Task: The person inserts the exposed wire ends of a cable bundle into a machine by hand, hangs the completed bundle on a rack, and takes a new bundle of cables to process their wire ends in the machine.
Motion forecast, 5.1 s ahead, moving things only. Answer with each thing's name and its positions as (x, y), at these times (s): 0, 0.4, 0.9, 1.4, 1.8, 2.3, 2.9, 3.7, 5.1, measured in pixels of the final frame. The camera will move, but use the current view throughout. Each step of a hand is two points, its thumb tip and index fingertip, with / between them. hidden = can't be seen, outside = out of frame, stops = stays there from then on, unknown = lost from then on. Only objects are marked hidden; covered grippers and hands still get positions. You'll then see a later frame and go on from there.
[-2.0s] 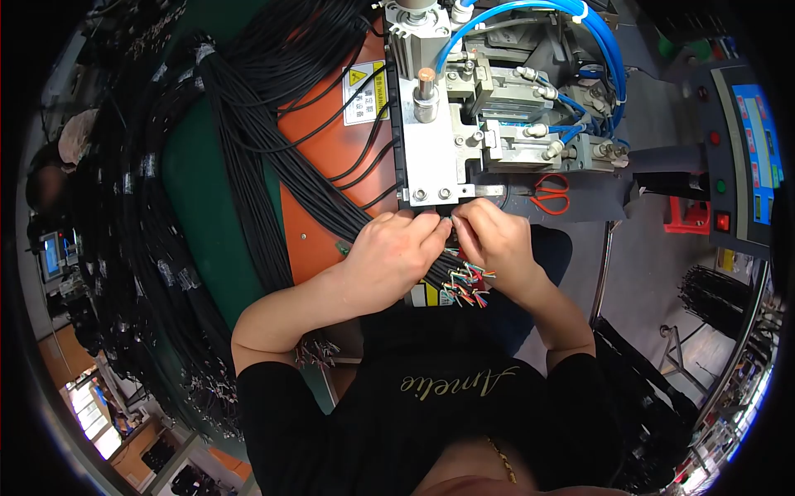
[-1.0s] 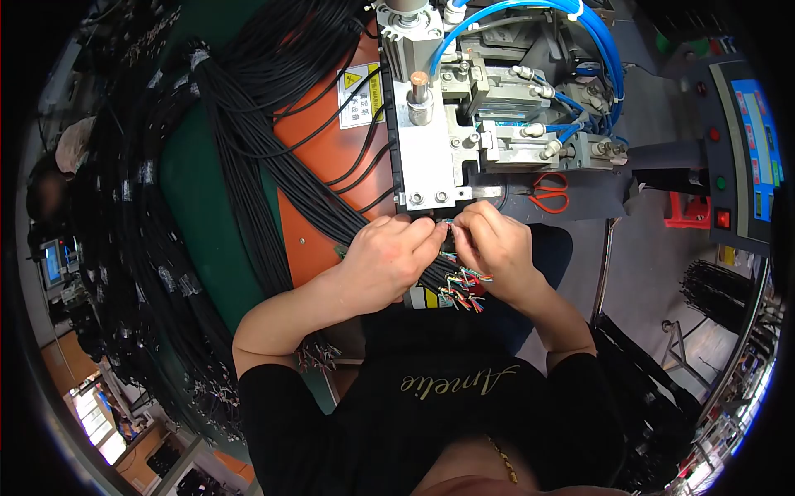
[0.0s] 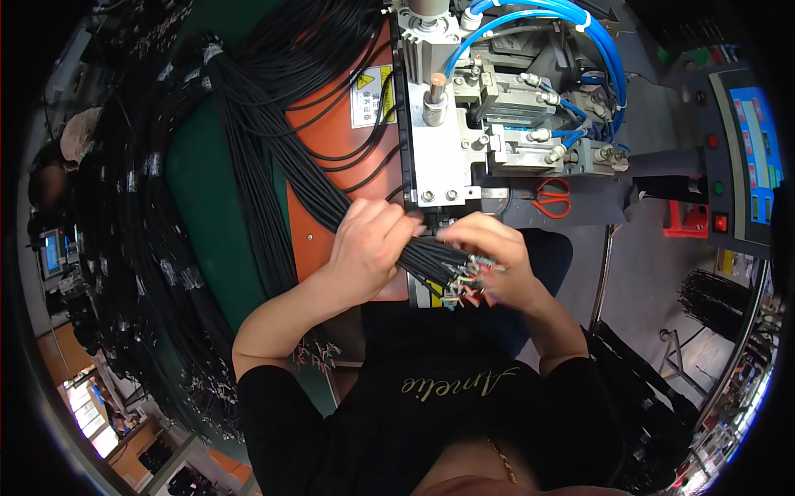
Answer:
left hand: (400, 241)/(415, 218) (415, 259)/(438, 235) (441, 250)/(435, 235) (427, 264)/(434, 239) (421, 260)/(439, 232) (422, 256)/(444, 227) (433, 252)/(447, 228) (391, 240)/(405, 215) (434, 259)/(442, 234)
right hand: (454, 248)/(448, 229) (457, 227)/(448, 224) (450, 245)/(448, 217) (458, 238)/(444, 224) (456, 236)/(462, 232) (460, 241)/(469, 237) (462, 228)/(465, 224) (468, 234)/(466, 219) (457, 234)/(454, 210)

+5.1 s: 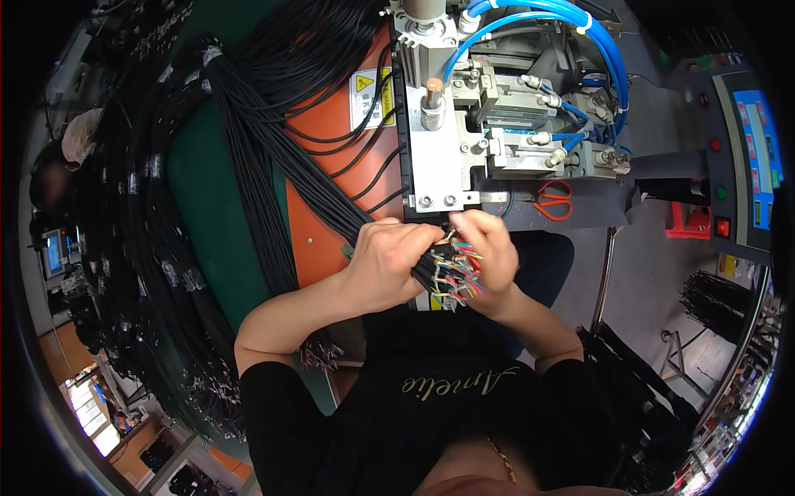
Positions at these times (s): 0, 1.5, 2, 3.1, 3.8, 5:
left hand: (433, 263)/(441, 238) (431, 265)/(442, 242) (425, 259)/(444, 227) (434, 252)/(447, 229) (392, 252)/(411, 228) (428, 260)/(431, 239)
right hand: (456, 239)/(453, 215) (462, 237)/(464, 232) (461, 233)/(465, 228) (464, 228)/(468, 218) (465, 224)/(466, 222) (454, 252)/(450, 219)

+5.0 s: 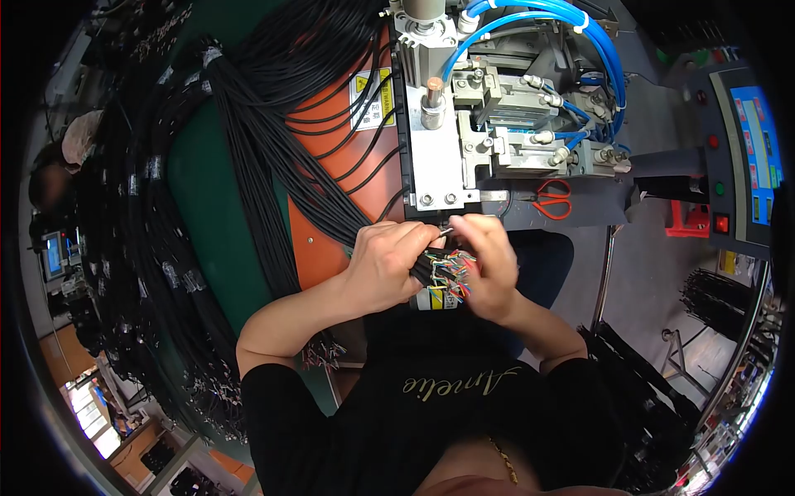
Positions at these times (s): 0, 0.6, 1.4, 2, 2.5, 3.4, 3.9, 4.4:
left hand: (429, 259)/(433, 237) (429, 243)/(437, 243) (423, 270)/(433, 253) (423, 265)/(448, 228) (429, 254)/(449, 228) (434, 258)/(441, 234) (441, 263)/(440, 238) (438, 250)/(437, 243)
right hand: (455, 250)/(451, 217) (458, 236)/(444, 224) (458, 240)/(457, 234) (462, 232)/(465, 226) (464, 228)/(465, 222) (477, 226)/(463, 223) (458, 251)/(457, 218) (464, 238)/(449, 228)

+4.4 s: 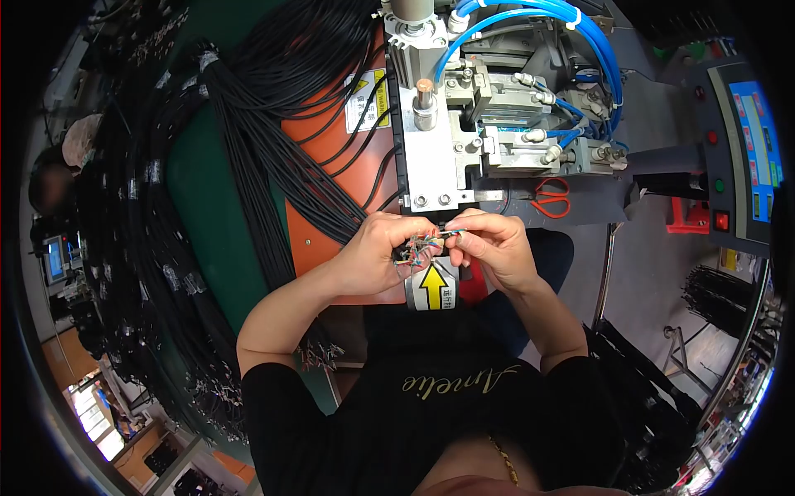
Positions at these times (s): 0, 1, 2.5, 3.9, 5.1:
left hand: (433, 251)/(432, 244) (424, 260)/(446, 232) (387, 251)/(409, 227) (433, 247)/(428, 244) (424, 258)/(448, 227)
right hand: (459, 238)/(444, 228) (460, 231)/(462, 228) (463, 226)/(464, 221) (457, 236)/(441, 229) (457, 234)/(462, 230)

